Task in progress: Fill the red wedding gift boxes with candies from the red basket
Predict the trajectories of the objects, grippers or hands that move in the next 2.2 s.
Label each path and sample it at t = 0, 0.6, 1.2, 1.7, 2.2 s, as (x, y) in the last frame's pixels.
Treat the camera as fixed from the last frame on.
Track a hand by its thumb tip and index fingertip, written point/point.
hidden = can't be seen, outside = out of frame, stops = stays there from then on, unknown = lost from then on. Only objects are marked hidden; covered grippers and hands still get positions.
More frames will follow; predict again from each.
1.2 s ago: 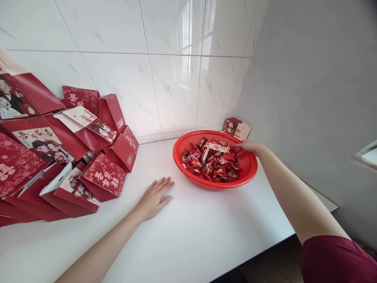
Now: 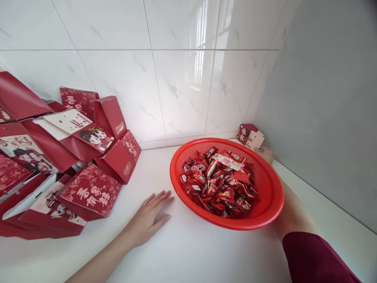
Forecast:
red and cream gift box with cartoon couple: hidden (283, 120) outside outside outside
left hand: (168, 216)/(174, 197) (167, 220)/(173, 202) (104, 202)/(115, 203) (138, 232)/(128, 233) (96, 253)/(89, 249)

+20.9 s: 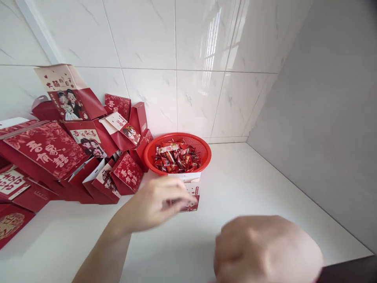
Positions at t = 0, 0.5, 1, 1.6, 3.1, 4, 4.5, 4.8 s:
red and cream gift box with cartoon couple: (187, 193) (186, 195) (184, 200) (180, 189) (184, 190) (186, 186) stops
left hand: (185, 201)/(195, 204) (181, 189)/(189, 183) (182, 218)/(173, 212) (168, 180)/(164, 189) (176, 184)/(183, 185) (180, 155)/(181, 156) (176, 153)/(181, 158) (175, 152)/(180, 159)
right hand: outside (193, 179)/(190, 187) (201, 193)/(199, 199) (197, 187)/(195, 192) unknown

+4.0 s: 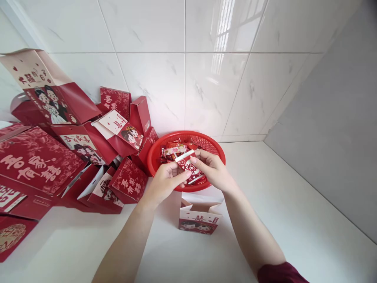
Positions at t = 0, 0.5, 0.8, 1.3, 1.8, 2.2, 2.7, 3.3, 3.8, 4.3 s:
red and cream gift box with cartoon couple: (199, 215) (199, 215) (199, 215) (199, 215) (199, 215) (199, 215) (199, 215) (199, 215) (199, 214) (184, 203)
red and white candy packet: (188, 167) (188, 167) (188, 166) (189, 166) (190, 166) (190, 165) (189, 165) (191, 160) (197, 156) (198, 162)
left hand: (192, 171)/(192, 169) (186, 168)/(192, 173) (185, 168)/(191, 174) (187, 169)/(193, 176) (184, 167)/(192, 175) (184, 166)/(192, 177) (185, 166)/(192, 177) (181, 171)/(188, 158) (199, 195)/(196, 192) (180, 189)/(176, 199)
right hand: (192, 159)/(187, 161) (194, 161)/(193, 167) (194, 158)/(194, 166) (194, 158)/(196, 167) (195, 157)/(198, 168) (195, 156)/(200, 168) (196, 155)/(199, 168) (196, 151)/(188, 146) (203, 154)/(199, 140) (205, 166)/(200, 154)

